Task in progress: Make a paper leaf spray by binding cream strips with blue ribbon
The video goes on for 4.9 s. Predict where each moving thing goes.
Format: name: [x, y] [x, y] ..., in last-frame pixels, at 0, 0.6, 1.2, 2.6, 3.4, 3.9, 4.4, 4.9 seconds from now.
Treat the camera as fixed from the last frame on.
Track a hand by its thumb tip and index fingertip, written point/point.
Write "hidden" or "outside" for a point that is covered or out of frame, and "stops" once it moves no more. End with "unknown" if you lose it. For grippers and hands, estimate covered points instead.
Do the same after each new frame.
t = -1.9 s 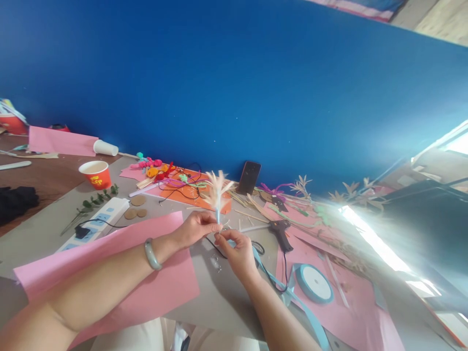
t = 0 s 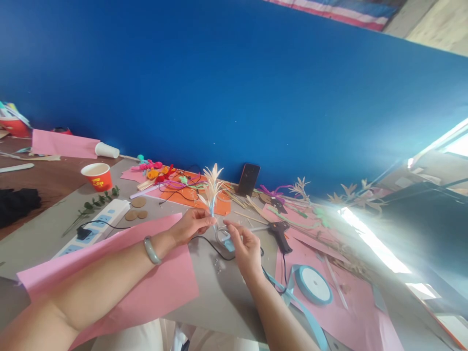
cream paper leaf spray with blue ribbon stem: [212, 193] [220, 201] [234, 217] [232, 217] [232, 217] [233, 216] [239, 220] [240, 218]
left hand: [217, 220]/[205, 224] [221, 228]/[212, 230] [225, 241]/[220, 240] [225, 234]/[215, 235] [223, 227]/[220, 231] [220, 227]/[220, 234] [221, 224]/[224, 232] [225, 236]/[222, 240]
right hand: [231, 227]/[225, 231] [222, 231]/[222, 242] [229, 228]/[229, 232] [225, 231]/[226, 233] [225, 229]/[226, 234] [224, 229]/[225, 233] [231, 227]/[230, 233] [233, 228]/[233, 232]

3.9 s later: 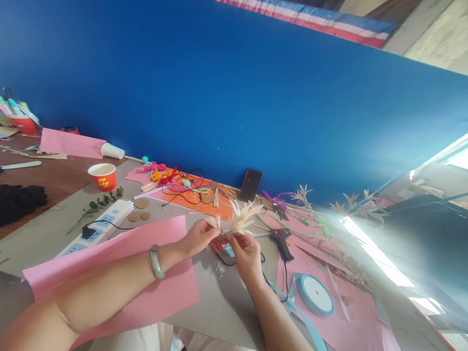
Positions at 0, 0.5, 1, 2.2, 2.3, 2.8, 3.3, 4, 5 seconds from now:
cream paper leaf spray with blue ribbon stem: [236, 221] [242, 225] [243, 223] [237, 227] [236, 226] [234, 226] [235, 224] [229, 216] [216, 218]
left hand: [222, 231]/[222, 239] [224, 229]/[226, 237] [228, 241]/[224, 244] [228, 239]/[226, 240] [229, 239]/[226, 239] [230, 240]/[227, 240] [230, 241]/[227, 241] [226, 233]/[219, 238] [217, 217]/[214, 221]
right hand: [227, 233]/[227, 238] [234, 232]/[233, 238] [236, 233]/[235, 237] [236, 232]/[236, 238] [236, 232]/[236, 237] [237, 230]/[235, 235] [238, 230]/[235, 237] [224, 238]/[226, 239] [217, 243]/[217, 244]

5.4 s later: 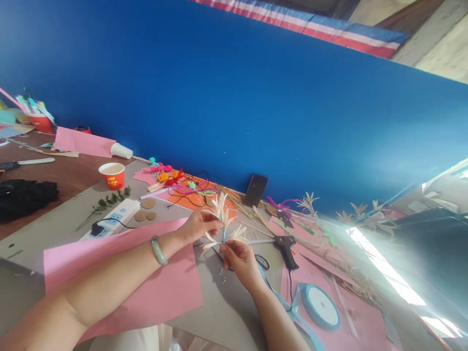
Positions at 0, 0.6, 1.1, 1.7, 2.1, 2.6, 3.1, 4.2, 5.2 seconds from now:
cream paper leaf spray with blue ribbon stem: [223, 224] [225, 226] [224, 226] [229, 228] [226, 227] [227, 228] [245, 224] [238, 215] [232, 208]
left hand: [224, 224]/[220, 228] [226, 224]/[222, 233] [223, 224]/[223, 231] [225, 224]/[225, 232] [226, 223]/[221, 229] [224, 222]/[222, 229] [223, 232]/[227, 228] [230, 236]/[232, 240] [227, 229]/[230, 231]
right hand: [220, 245]/[222, 250] [221, 242]/[223, 247] [225, 238]/[228, 254] [230, 238]/[229, 247] [224, 239]/[227, 253] [226, 239]/[227, 252] [241, 234]/[237, 240] [241, 235]/[237, 234] [245, 240]/[243, 241]

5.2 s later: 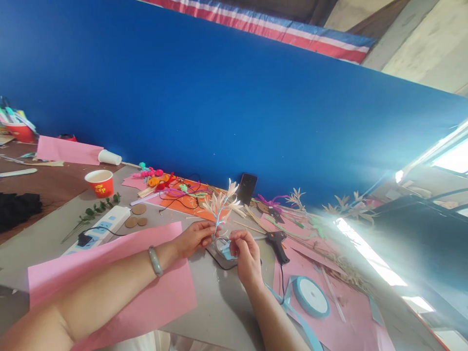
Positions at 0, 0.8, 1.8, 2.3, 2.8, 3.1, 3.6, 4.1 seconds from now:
cream paper leaf spray with blue ribbon stem: [222, 208] [222, 208] [221, 209] [222, 209] [222, 209] [227, 213] [231, 222] [216, 231]
left hand: [218, 228]/[221, 230] [218, 229]/[220, 231] [218, 230]/[221, 232] [218, 230]/[221, 233] [219, 230]/[220, 233] [220, 235]/[220, 239] [221, 236]/[218, 239] [218, 240]/[216, 237]
right hand: [236, 238]/[234, 239] [244, 237]/[243, 247] [241, 232]/[235, 250] [225, 237]/[224, 241] [240, 232]/[238, 249] [228, 236]/[228, 238] [226, 237]/[226, 241] [218, 244]/[218, 250]

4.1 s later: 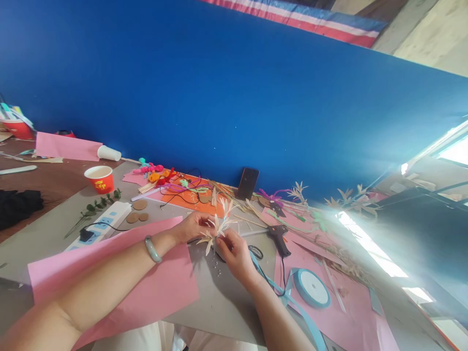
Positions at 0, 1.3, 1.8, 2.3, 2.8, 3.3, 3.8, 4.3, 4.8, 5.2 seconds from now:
cream paper leaf spray with blue ribbon stem: [217, 225] [229, 220] [222, 210] [221, 209] [223, 212] [219, 211] [219, 210] [228, 207] [221, 209] [217, 210]
left hand: [219, 234]/[217, 232] [220, 226]/[220, 235] [216, 217]/[215, 225] [219, 223]/[218, 229] [220, 226]/[216, 227] [219, 227]/[212, 232] [214, 221]/[214, 229] [221, 228]/[221, 228] [212, 220]/[214, 215] [214, 216]/[210, 219]
right hand: [219, 238]/[219, 244] [225, 235]/[221, 233] [221, 236]/[222, 236] [221, 236]/[220, 236] [217, 235]/[220, 238] [216, 236]/[217, 239] [218, 233]/[219, 241] [225, 230]/[225, 238] [218, 232]/[218, 241] [215, 234]/[216, 243]

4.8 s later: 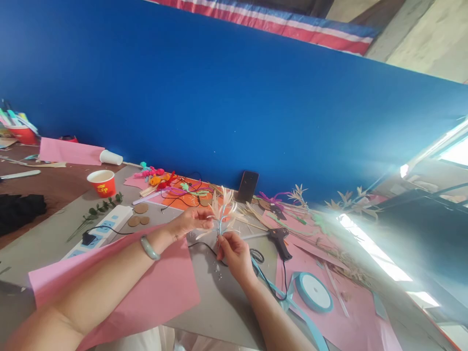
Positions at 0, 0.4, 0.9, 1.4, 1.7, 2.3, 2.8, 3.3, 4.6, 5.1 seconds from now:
cream paper leaf spray with blue ribbon stem: [222, 213] [218, 213] [221, 213] [236, 211] [232, 209] [219, 213] [215, 214] [214, 217] [217, 214] [224, 214]
left hand: [213, 223]/[215, 218] [214, 219]/[211, 222] [215, 220]/[211, 221] [197, 197]/[207, 203] [211, 219]/[212, 204] [211, 216]/[211, 208] [211, 214]/[208, 211] [209, 209]/[206, 211] [216, 215]/[212, 208] [221, 212]/[220, 189]
right hand: [219, 235]/[219, 244] [216, 237]/[217, 246] [219, 235]/[218, 245] [228, 229]/[226, 237] [226, 232]/[226, 238] [219, 235]/[221, 243] [217, 239]/[219, 246] [218, 237]/[220, 244] [216, 239]/[218, 247] [220, 238]/[221, 245]

